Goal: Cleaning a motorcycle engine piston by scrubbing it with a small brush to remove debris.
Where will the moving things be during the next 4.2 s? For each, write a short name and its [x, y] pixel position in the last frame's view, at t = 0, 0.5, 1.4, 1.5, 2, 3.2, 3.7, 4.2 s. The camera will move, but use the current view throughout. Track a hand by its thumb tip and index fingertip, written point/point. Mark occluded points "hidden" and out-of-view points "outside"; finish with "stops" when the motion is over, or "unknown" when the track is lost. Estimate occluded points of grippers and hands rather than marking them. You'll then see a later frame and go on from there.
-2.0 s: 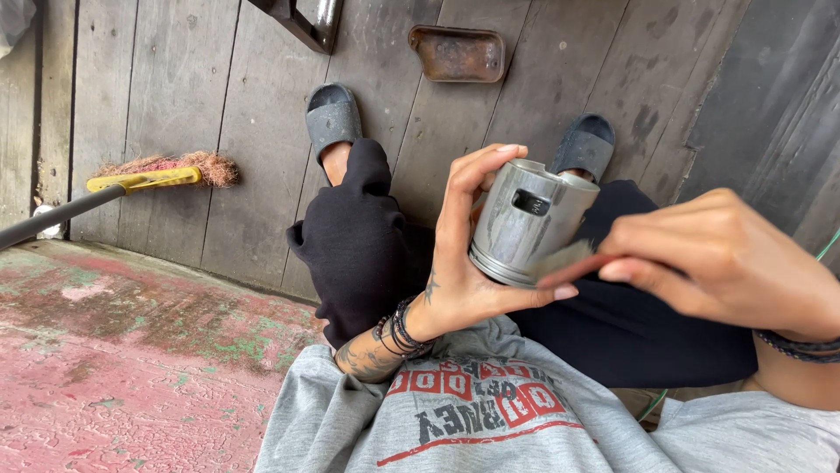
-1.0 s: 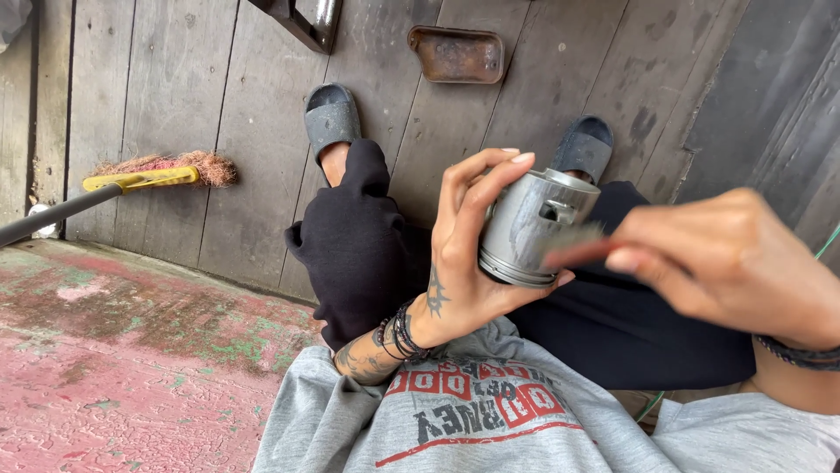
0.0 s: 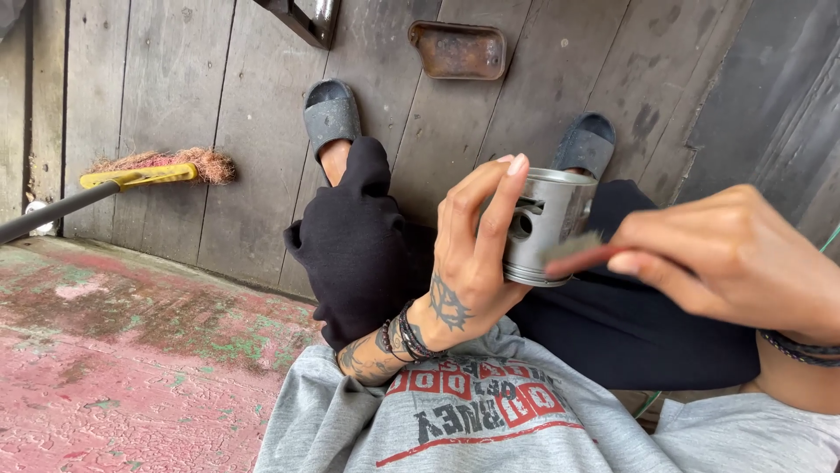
silver metal piston: [546, 227] [556, 236] [559, 237] [562, 245] [556, 252] [548, 235] [542, 238] [540, 226]
small red-handled brush: [610, 250] [634, 217] [625, 239] [623, 274] [666, 228] [624, 255] [607, 247] [607, 256]
left hand: [559, 239]/[523, 162] [558, 240]/[553, 176] [564, 251]/[562, 183] [565, 257]/[563, 188] [588, 305]/[548, 176] [573, 263]/[530, 171] [587, 282]/[516, 164] [582, 269]/[521, 153]
right hand: [624, 259]/[629, 260] [644, 228]/[650, 228] [639, 252]/[644, 255] [640, 288]/[636, 284] [660, 244]/[670, 251] [619, 263]/[629, 268] [607, 257]/[609, 234] [618, 268]/[620, 255]

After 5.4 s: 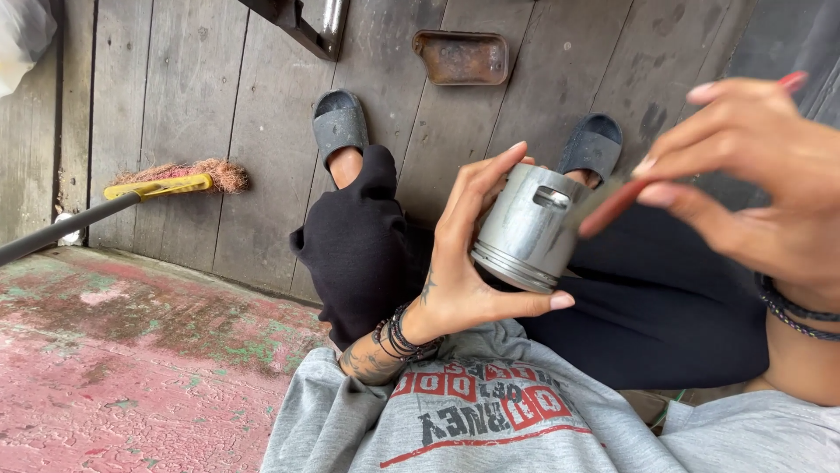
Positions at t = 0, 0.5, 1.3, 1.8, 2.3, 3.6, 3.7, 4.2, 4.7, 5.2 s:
silver metal piston: [530, 229] [541, 241] [545, 238] [545, 238] [547, 243] [526, 223] stops
small red-handled brush: [656, 177] [698, 163] [683, 207] [681, 190] [725, 154] [624, 261] [644, 208] [633, 244] [625, 264] [625, 255]
left hand: [569, 297]/[520, 148] [559, 313]/[540, 169] [558, 313]/[543, 166] [559, 313]/[545, 167] [560, 313]/[534, 155] [565, 295]/[510, 151] stops
right hand: [646, 197]/[654, 182] [650, 171]/[690, 153] [612, 228]/[646, 213] [626, 202]/[659, 188] [694, 155]/[733, 132] [623, 273]/[611, 246] [632, 209]/[635, 182] [619, 259]/[611, 231] [612, 284]/[599, 256] [615, 273]/[602, 247]

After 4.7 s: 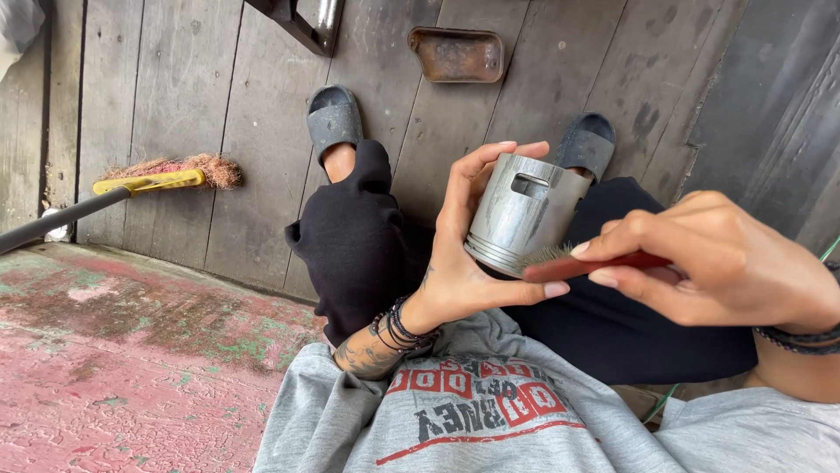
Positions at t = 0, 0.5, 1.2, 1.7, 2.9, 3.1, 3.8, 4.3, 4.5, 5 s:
silver metal piston: [524, 217] [525, 218] [529, 217] [516, 216] [510, 221] [507, 221] [499, 220] [515, 224] [515, 218] [520, 211]
small red-handled brush: [623, 260] [624, 251] [673, 208] [610, 202] [586, 218] [550, 264] [560, 257] [568, 230] [548, 269] [582, 225]
left hand: [560, 289]/[512, 146] [562, 289]/[509, 148] [563, 297]/[512, 141] [489, 215]/[492, 145] [491, 207]/[518, 158] [489, 212]/[513, 155] [479, 210]/[505, 148] [498, 219]/[522, 158] [495, 212]/[517, 152] [491, 201]/[518, 147]
right hand: [611, 281]/[598, 252] [614, 270]/[601, 243] [647, 226]/[652, 193] [585, 238]/[570, 223] [605, 227]/[593, 206] [578, 271]/[557, 246] [591, 259]/[572, 239] [595, 232]/[583, 214] [596, 264]/[566, 254] [617, 228]/[600, 215]

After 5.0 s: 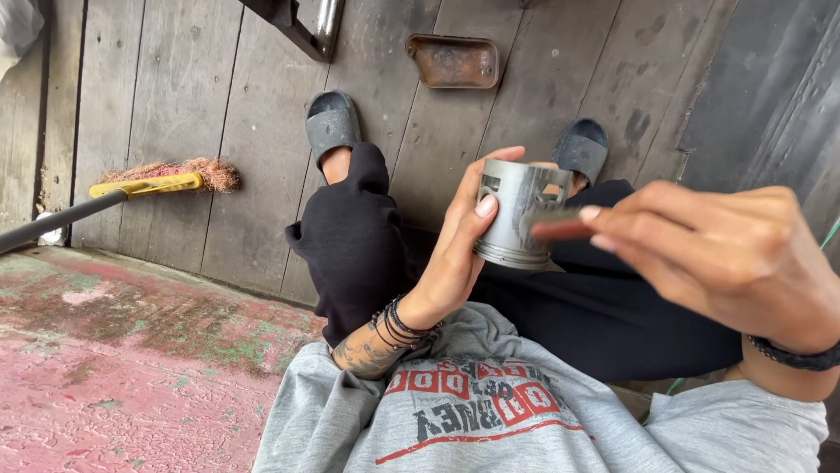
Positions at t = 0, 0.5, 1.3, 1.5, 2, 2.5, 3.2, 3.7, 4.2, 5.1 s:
small red-handled brush: [583, 229] [599, 229] [579, 263] [594, 237] [580, 239] [578, 258] [572, 265] [568, 279] [567, 285] [613, 243]
left hand: [493, 204]/[520, 152] [485, 205]/[529, 161] [496, 217]/[525, 168] [488, 210]/[521, 164] [465, 193]/[511, 161] [503, 214]/[500, 147] [501, 215]/[508, 143] [505, 216]/[515, 150] [503, 221]/[516, 155] [517, 231]/[516, 143]
right hand: [617, 232]/[601, 218] [622, 240]/[619, 224] [612, 267]/[591, 256] [621, 243]/[604, 224] [608, 250]/[591, 231] [607, 258]/[580, 252] [604, 265]/[583, 251] [602, 281]/[579, 263] [603, 287]/[581, 271] [640, 258]/[627, 230]

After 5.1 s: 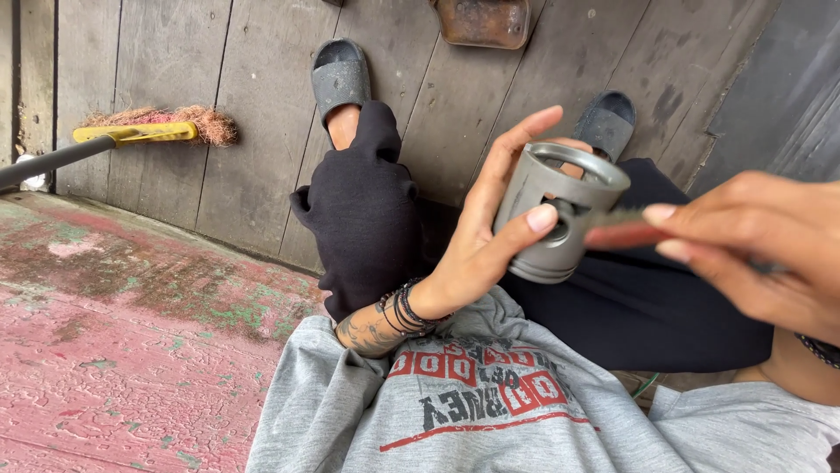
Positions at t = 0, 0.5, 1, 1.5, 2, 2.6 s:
silver metal piston: [558, 212] [557, 226] [534, 227] [553, 209] [554, 212] [555, 223]
small red-handled brush: [646, 233] [624, 242] [657, 206] [682, 192] [631, 235] [626, 239]
left hand: [551, 216]/[554, 116] [534, 215]/[587, 147] [486, 186]/[591, 146] [523, 186]/[555, 124] [558, 232]/[562, 129] [544, 213]/[576, 143]
right hand: [673, 251]/[664, 220] [650, 254]/[641, 227] [674, 218]/[657, 188] [680, 205]/[695, 166] [652, 245]/[650, 225] [643, 241]/[646, 220]

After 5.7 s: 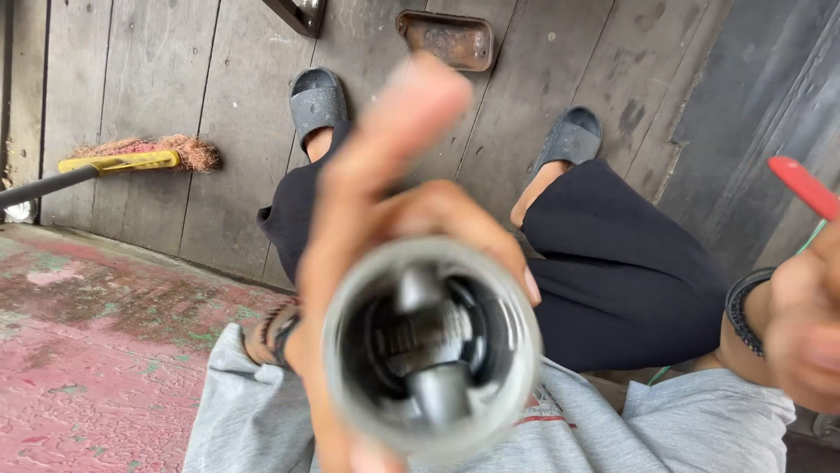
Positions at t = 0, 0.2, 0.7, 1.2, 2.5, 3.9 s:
silver metal piston: [432, 348] [483, 244] [485, 224] [468, 220] [444, 224] [490, 187]
small red-handled brush: [814, 193] [662, 258] [582, 233] [597, 167] [548, 119] [602, 84]
left hand: [397, 443]/[489, 160] [445, 216]/[517, 149] [447, 168]/[530, 152] [416, 158]/[494, 128] [406, 189]/[461, 135] [448, 164]/[487, 121]
right hand: [762, 323]/[764, 328] [620, 360]/[635, 241] [546, 264]/[543, 244] [531, 223]/[521, 202] [446, 240]/[490, 214] [489, 184]/[537, 154]

